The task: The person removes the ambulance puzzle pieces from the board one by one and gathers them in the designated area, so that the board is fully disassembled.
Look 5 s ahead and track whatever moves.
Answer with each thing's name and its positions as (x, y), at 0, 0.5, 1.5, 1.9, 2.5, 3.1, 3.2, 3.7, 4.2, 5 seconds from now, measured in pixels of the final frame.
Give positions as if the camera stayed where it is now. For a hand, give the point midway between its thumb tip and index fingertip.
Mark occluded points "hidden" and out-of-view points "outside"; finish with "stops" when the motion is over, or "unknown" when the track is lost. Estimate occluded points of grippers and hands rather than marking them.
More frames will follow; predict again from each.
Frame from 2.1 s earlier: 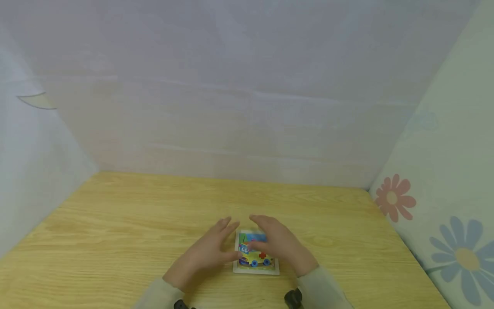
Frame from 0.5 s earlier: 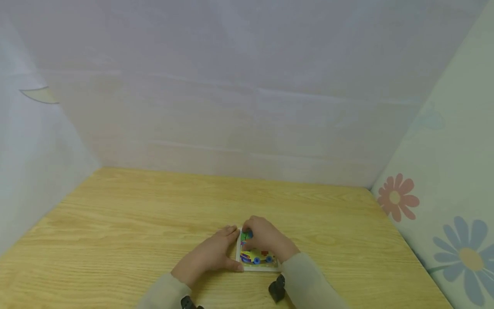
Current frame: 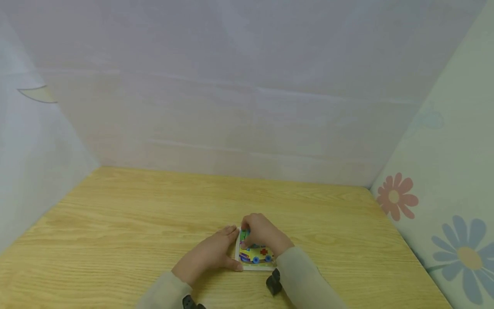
green corner puzzle piece: (245, 235) (245, 235) (247, 233) (248, 227) (268, 225) (283, 229) (284, 230) stops
right hand: (235, 239) (235, 239) (237, 235) (242, 222) (264, 214) (278, 223) (280, 223) (280, 226) (281, 226) (258, 220)

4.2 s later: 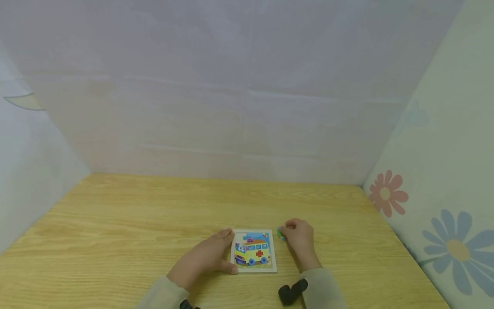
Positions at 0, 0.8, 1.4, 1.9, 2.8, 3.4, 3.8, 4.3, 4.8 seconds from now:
blue puzzle piece with red siren: (252, 238) (252, 238) (252, 238) (252, 236) (250, 235) (250, 236) (252, 236) (252, 229) (258, 222)
right hand: (276, 227) (253, 222) (240, 235) (238, 239) (238, 241) (238, 241) (237, 236) (242, 228) (248, 219)

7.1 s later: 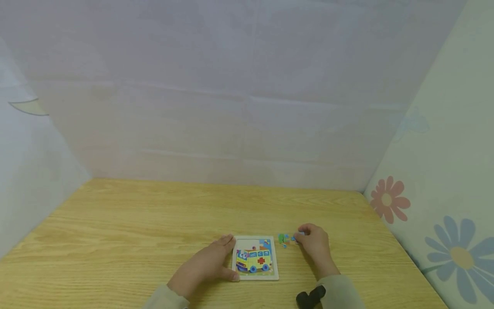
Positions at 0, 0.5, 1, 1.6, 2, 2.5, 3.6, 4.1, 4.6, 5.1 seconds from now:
right hand: (291, 233) (293, 232) (283, 225) (262, 236) (256, 242) stops

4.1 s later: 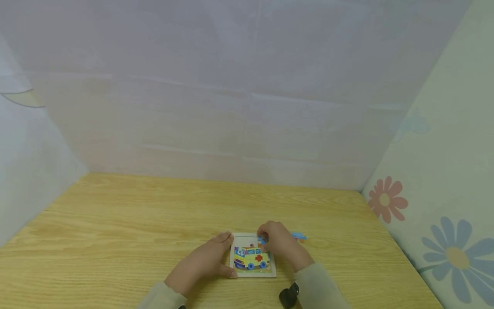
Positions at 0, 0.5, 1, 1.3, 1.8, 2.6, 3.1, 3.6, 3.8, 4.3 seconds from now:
light blue corner puzzle piece: (262, 241) (264, 240) (263, 240) (263, 240) (265, 238) (274, 228) (292, 227) (309, 231) (312, 233) (313, 236)
right hand: (253, 245) (253, 244) (253, 242) (253, 242) (252, 237) (268, 225) (287, 223) (305, 227) (307, 230) (308, 233)

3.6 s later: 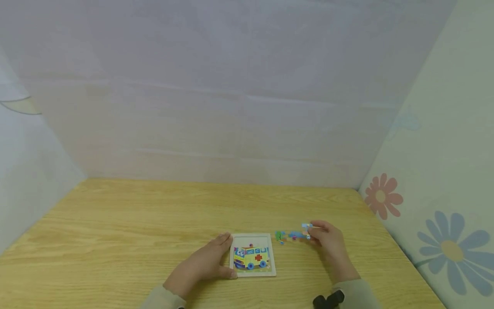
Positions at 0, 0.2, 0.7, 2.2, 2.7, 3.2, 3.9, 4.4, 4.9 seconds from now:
right hand: (303, 226) (306, 228) (307, 231) (282, 226) (258, 233) (241, 242) (229, 254) stops

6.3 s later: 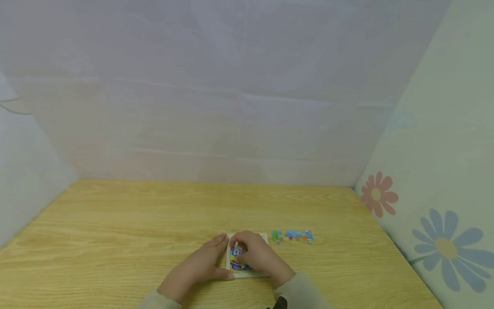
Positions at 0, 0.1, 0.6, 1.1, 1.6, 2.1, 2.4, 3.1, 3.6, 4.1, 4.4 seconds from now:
ambulance windshield puzzle piece: (235, 252) (235, 252) (235, 250) (239, 243) (248, 240) (261, 240) (267, 240) (277, 242) (279, 247) stops
right hand: (226, 255) (225, 254) (225, 247) (230, 238) (239, 235) (253, 233) (259, 233) (269, 235) (269, 241) (271, 247) (271, 246)

